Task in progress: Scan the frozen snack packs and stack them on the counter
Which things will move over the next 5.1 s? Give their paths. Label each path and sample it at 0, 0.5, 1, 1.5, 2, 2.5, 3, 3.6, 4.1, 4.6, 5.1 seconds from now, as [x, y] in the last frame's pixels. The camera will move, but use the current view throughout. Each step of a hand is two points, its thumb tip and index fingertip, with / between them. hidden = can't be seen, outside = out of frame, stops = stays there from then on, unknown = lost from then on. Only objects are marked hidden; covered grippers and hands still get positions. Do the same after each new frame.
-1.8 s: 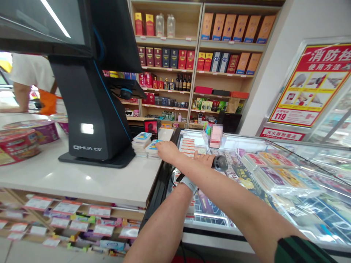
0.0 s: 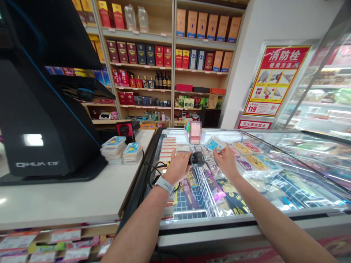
black handheld barcode scanner: [197, 159] [197, 157] [197, 157] [196, 157] [196, 155] [196, 152] stops
blue-label snack pack: [215, 145] [214, 151] [213, 155] [212, 156] [212, 153] [214, 147] stops
left hand: [190, 164]/[193, 155] [188, 163]/[194, 154] [189, 163]/[193, 154] [189, 163]/[193, 153] [188, 161]/[193, 151] [187, 160]/[191, 148] stops

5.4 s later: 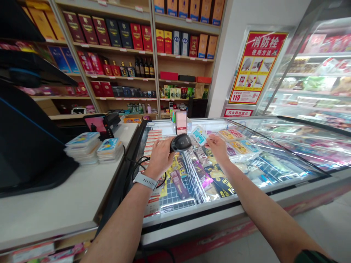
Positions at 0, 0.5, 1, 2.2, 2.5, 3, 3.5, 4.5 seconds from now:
blue-label snack pack: [200, 136] [210, 130] [214, 134] stops
right hand: [206, 138]/[205, 139] [215, 135]/[215, 133] [221, 137]/[221, 136] [217, 140]/[219, 140] [215, 141]/[215, 140] [208, 141]/[208, 138] [198, 135]/[197, 133] [127, 145]/[129, 140]

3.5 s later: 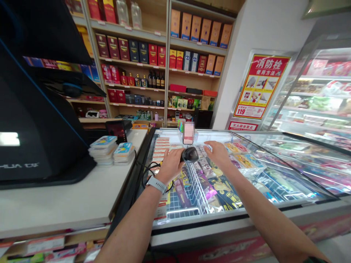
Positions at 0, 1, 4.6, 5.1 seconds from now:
blue-label snack pack: [123, 149] [123, 149] [169, 153] [182, 150]
right hand: [205, 146]/[204, 144] [143, 150]/[144, 146] [173, 162]/[173, 148] [191, 155]/[188, 150]

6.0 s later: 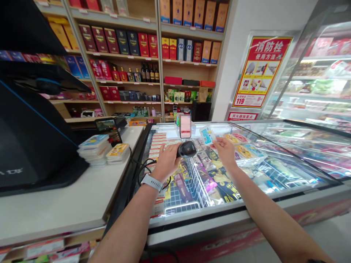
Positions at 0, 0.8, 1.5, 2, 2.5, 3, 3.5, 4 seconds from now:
blue-label snack pack: [208, 136] [205, 137] [204, 137] [204, 137] [204, 138] [209, 135] [246, 140] [258, 150]
right hand: [212, 140]/[214, 139] [211, 140]/[211, 140] [210, 140]/[212, 139] [210, 140]/[211, 140] [210, 141]/[211, 140] [215, 139]/[214, 137] [252, 146]/[251, 141] [264, 155]/[261, 152]

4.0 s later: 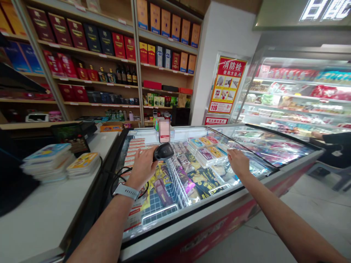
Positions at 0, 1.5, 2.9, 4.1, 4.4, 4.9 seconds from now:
yellow-label snack pack: [83, 161] [83, 161] [83, 161] [78, 167] stops
right hand: [229, 154]/[228, 151] [220, 152]/[219, 150] [104, 161]/[105, 156] [83, 177]/[85, 168] [82, 179]/[85, 171] [84, 175]/[87, 172]

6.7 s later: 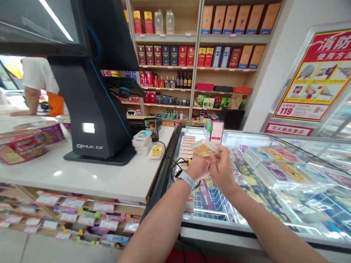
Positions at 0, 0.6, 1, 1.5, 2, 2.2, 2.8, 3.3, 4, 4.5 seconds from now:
black handheld barcode scanner: [218, 159] [215, 162] [212, 162] [219, 157] [217, 152] [217, 151] stops
yellow-label snack pack: [204, 149] [206, 152] [204, 153] [230, 141] [244, 143] [244, 144] [243, 145] [242, 145] [241, 146] [239, 146]
left hand: [215, 161]/[217, 157] [212, 162]/[215, 159] [209, 161]/[212, 158] [210, 161]/[214, 151] [208, 158]/[213, 147] [208, 157]/[212, 145] stops
right hand: [210, 155]/[212, 146] [210, 159]/[209, 153] [208, 159]/[205, 155] [237, 152]/[237, 146] [249, 150]/[249, 146] [249, 150]/[248, 147] [248, 150]/[247, 148] stops

